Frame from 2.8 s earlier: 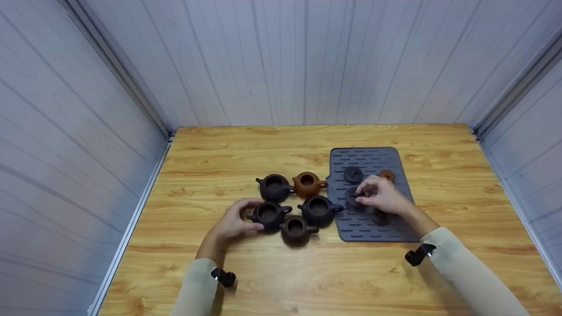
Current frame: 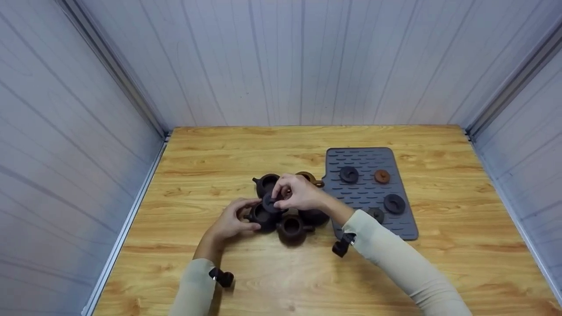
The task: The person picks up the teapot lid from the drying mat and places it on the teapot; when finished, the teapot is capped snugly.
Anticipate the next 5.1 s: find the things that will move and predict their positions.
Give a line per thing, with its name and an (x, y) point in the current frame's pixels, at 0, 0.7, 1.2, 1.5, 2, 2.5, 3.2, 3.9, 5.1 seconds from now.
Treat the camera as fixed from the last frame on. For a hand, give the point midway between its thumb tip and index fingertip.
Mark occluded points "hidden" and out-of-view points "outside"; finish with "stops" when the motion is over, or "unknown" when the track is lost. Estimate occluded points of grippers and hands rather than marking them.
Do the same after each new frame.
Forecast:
dark round teapot lid: (272, 204) (264, 208) (264, 211) stops
left hand: (258, 212) (258, 211) (258, 212) (259, 212) (257, 212) (257, 212) (249, 192) (262, 182) (267, 183)
right hand: (271, 201) (263, 206) (263, 209) (262, 210) (260, 209) (261, 209) (266, 211) (274, 214) (306, 200)

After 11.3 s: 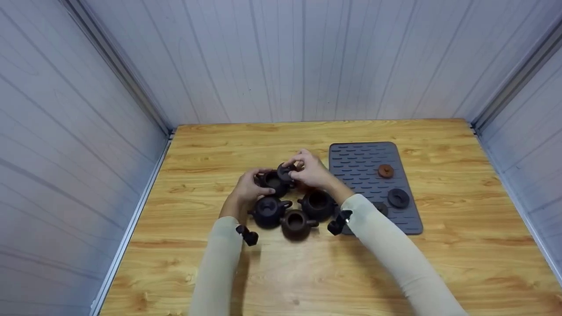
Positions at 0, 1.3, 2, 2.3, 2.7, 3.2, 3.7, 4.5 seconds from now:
dark round teapot lid: (286, 172) (275, 175) (273, 178) stops
right hand: (284, 169) (272, 171) (271, 175) (271, 176) (271, 176) (270, 177) (272, 177) (292, 178)

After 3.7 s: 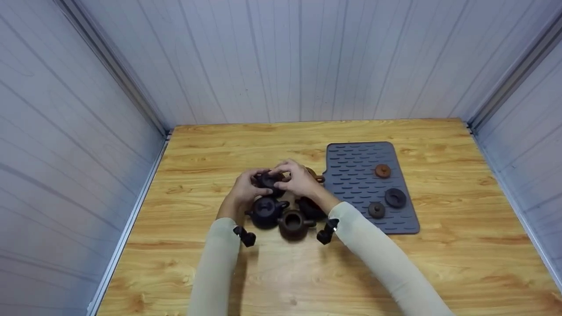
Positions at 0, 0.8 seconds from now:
right hand: (269, 178) (289, 178)

